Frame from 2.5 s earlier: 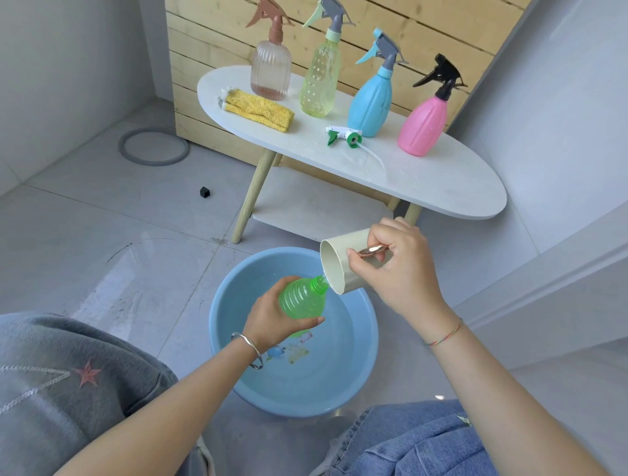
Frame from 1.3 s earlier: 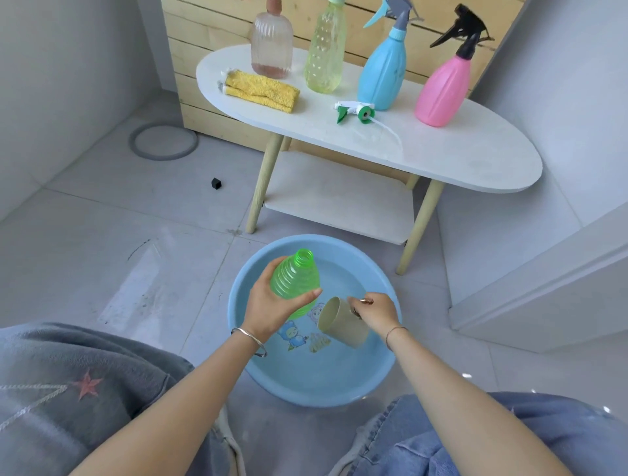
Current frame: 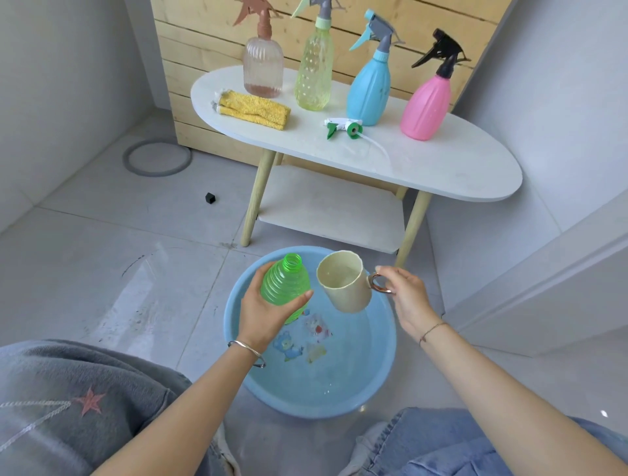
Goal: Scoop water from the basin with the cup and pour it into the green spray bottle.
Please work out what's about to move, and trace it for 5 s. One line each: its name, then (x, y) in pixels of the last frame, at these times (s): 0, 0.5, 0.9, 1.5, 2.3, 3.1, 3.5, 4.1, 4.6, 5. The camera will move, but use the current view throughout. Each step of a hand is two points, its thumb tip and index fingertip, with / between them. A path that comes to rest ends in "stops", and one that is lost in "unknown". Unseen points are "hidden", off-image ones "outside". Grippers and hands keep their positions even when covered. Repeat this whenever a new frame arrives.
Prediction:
green ribbed spray bottle: (286, 284) (309, 296) (314, 302) (313, 304) (313, 303) (314, 300) (314, 269) (336, 173) (313, 189) (303, 198)
cream cup with ring handle: (344, 281) (371, 268) (371, 271) (373, 268) (368, 266) (366, 261) (379, 228) (433, 170) (384, 246) (384, 237)
left hand: (309, 295)/(284, 266) (335, 314)/(311, 278) (339, 323)/(317, 284) (338, 323)/(314, 285) (336, 325)/(314, 287) (337, 320)/(314, 281) (343, 283)/(318, 247) (361, 179)/(340, 155) (344, 195)/(315, 168) (337, 198)/(303, 178)
right hand: (371, 267)/(379, 271) (402, 243)/(431, 259) (391, 245)/(430, 262) (389, 241)/(425, 255) (381, 243)/(420, 253) (388, 231)/(418, 248) (428, 209)/(451, 223) (481, 151)/(512, 171) (392, 231)/(426, 236) (380, 238)/(411, 241)

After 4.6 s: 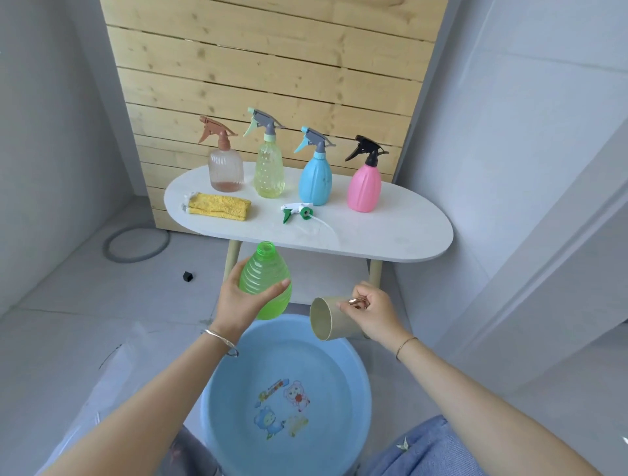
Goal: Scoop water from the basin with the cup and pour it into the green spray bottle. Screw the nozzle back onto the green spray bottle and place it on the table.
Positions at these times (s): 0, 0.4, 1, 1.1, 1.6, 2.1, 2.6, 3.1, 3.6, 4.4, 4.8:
green ribbed spray bottle: (265, 281) (256, 290) (262, 289) (264, 287) (287, 253) (297, 243) (295, 241) (268, 227) (261, 223) (303, 206) (303, 212)
cream cup with ring handle: (335, 318) (331, 312) (327, 307) (328, 308) (382, 224) (375, 214) (363, 204) stops
white and green spray nozzle: (297, 210) (297, 210) (297, 210) (297, 210) (297, 210) (297, 210) (297, 210) (299, 211) (299, 189) (339, 74) (312, 116)
left hand: (290, 284)/(267, 261) (281, 290)/(258, 270) (287, 291)/(264, 271) (288, 289)/(265, 268) (310, 256)/(286, 235) (316, 244)/(297, 227) (313, 244)/(294, 225) (291, 227)/(267, 212) (282, 220)/(257, 208) (320, 210)/(302, 193) (320, 215)/(302, 199)
right hand: (339, 304)/(364, 307) (329, 312)/(351, 314) (330, 306)/(355, 312) (339, 297)/(367, 305) (414, 218)/(427, 235) (402, 216)/(409, 229) (387, 198)/(403, 193) (306, 211)/(319, 210) (300, 193)/(303, 198) (337, 92)/(339, 89) (312, 133)/(316, 130)

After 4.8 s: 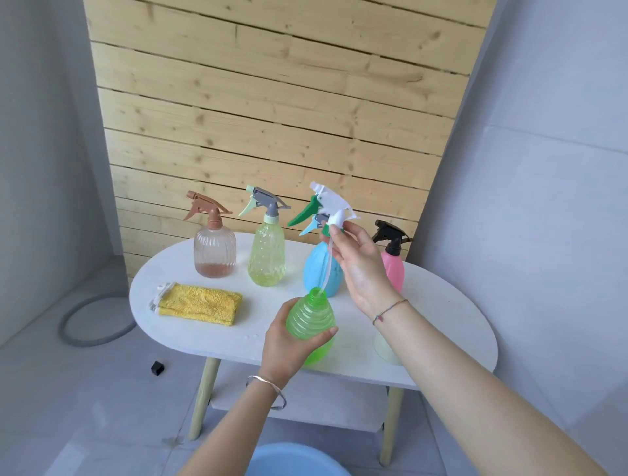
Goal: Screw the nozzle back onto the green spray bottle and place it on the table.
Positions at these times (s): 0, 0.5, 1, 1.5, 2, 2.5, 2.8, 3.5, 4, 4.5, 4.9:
green ribbed spray bottle: (311, 325) (316, 321) (316, 325) (315, 325) (315, 325) (315, 325) (315, 325) (315, 325) (358, 279) (446, 263) (433, 289)
white and green spray nozzle: (329, 206) (323, 265) (321, 270) (324, 269) (324, 270) (325, 270) (324, 270) (322, 270) (377, 217) (458, 210) (448, 245)
left hand: (334, 330)/(309, 304) (340, 326)/(312, 301) (325, 300)/(294, 277) (325, 268)/(325, 265) (327, 267)/(326, 264) (327, 268)/(326, 265) (328, 267)/(326, 265) (326, 267)/(325, 265) (304, 221)/(327, 231) (405, 273)/(399, 275) (414, 289)/(406, 284)
right hand: (329, 228)/(333, 223) (323, 288)/(320, 272) (322, 293)/(316, 279) (307, 291)/(318, 278) (316, 289)/(318, 284) (308, 292)/(327, 284) (318, 291)/(321, 281) (313, 291)/(317, 289) (367, 243)/(369, 240) (454, 235)/(454, 229) (442, 264)/(441, 258)

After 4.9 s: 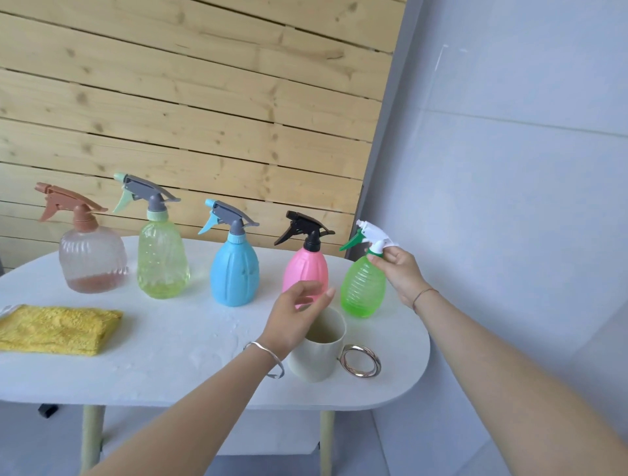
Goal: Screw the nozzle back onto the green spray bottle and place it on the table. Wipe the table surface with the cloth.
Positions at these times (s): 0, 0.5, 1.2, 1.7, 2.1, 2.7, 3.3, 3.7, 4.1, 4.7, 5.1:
green ribbed spray bottle: (363, 287) (365, 285) (374, 285) stops
cream cup with ring handle: (316, 343) (316, 343) (318, 340) (239, 339) outside outside outside outside outside outside (77, 402)
yellow cloth: (58, 330) (58, 330) (58, 330) (58, 330) (58, 330) (25, 343) outside (4, 330) (173, 329) (130, 339) (267, 335)
left hand: (329, 290)/(324, 284) (323, 287)/(327, 299) (334, 358)/(318, 310) (264, 363)/(246, 307) outside outside outside outside outside outside (91, 436)/(103, 360)
right hand: (368, 258)/(368, 251) (351, 288)/(369, 270) (368, 282)/(403, 268) (319, 292)/(324, 281) (118, 322)/(106, 312) outside/(24, 326) outside outside (164, 342)/(163, 312) (125, 359)/(117, 327) (270, 349)/(258, 323)

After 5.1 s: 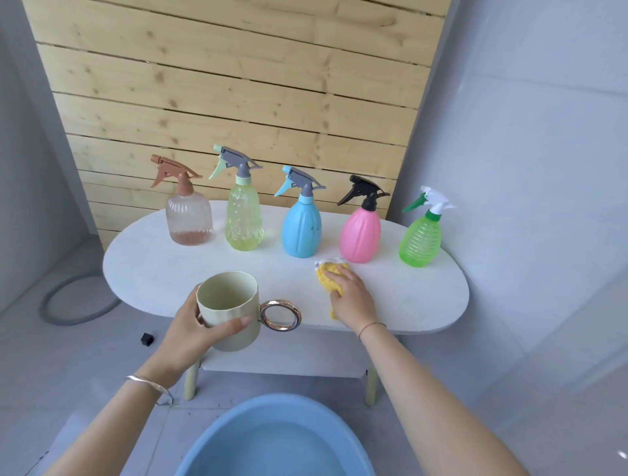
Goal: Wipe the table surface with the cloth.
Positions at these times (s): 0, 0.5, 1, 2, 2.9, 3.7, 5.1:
cream cup with ring handle: (229, 309) (297, 301) (334, 275) (422, 277) (426, 285) stops
yellow cloth: (332, 280) (444, 288) (418, 318) (480, 345) (370, 298) (321, 275) (285, 266)
blue spray bottle: (302, 227) (302, 227) (302, 227) (302, 227) (302, 227) (302, 227) (246, 214)
left hand: (249, 326)/(234, 285) (320, 317)/(300, 279) (362, 285)/(334, 253) (449, 290)/(416, 262) (257, 297)/(255, 287) (288, 244)/(270, 226) (268, 230)/(234, 198)
right hand: (338, 289)/(325, 269) (451, 297)/(440, 276) (421, 329)/(409, 301) (481, 352)/(474, 321) (364, 307)/(368, 285) (326, 281)/(316, 257) (290, 270)/(273, 254)

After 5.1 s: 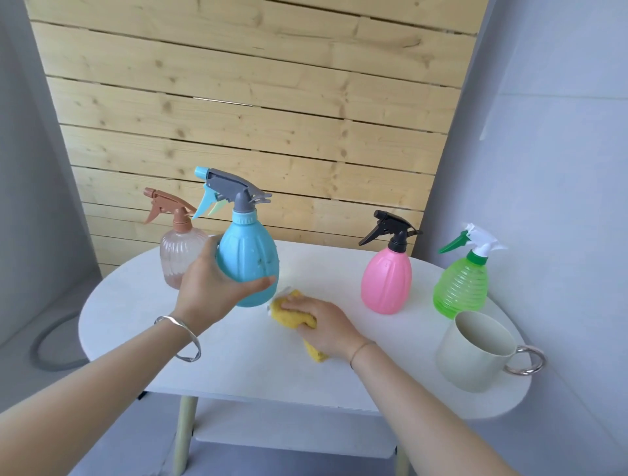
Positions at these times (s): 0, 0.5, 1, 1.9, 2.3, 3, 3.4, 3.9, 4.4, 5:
yellow cloth: (295, 318) (343, 356) (344, 354) (267, 323) (264, 280) (225, 321) (305, 332) (310, 330) (325, 337) (396, 332)
blue spray bottle: (247, 258) (308, 263) (323, 267) stops
pale yellow-green spray bottle: (249, 256) (249, 256) (249, 256) (243, 259) (185, 252) (153, 261) (214, 260) (248, 255) stops
left hand: (273, 278)/(235, 238) (331, 279)/(296, 244) (342, 283)/(308, 250) (259, 264)/(232, 243) (205, 259)/(180, 231) (178, 266)/(149, 244) (234, 266)/(206, 242) (264, 258)/(236, 238) (266, 243)/(245, 233) (410, 285)/(373, 249)
right hand: (301, 324)/(281, 303) (351, 362)/(326, 338) (351, 363)/(327, 338) (269, 326)/(263, 299) (271, 284)/(277, 263) (229, 324)/(209, 302) (308, 335)/(286, 312) (313, 332)/(294, 309) (330, 337)/(315, 310) (404, 338)/(407, 311)

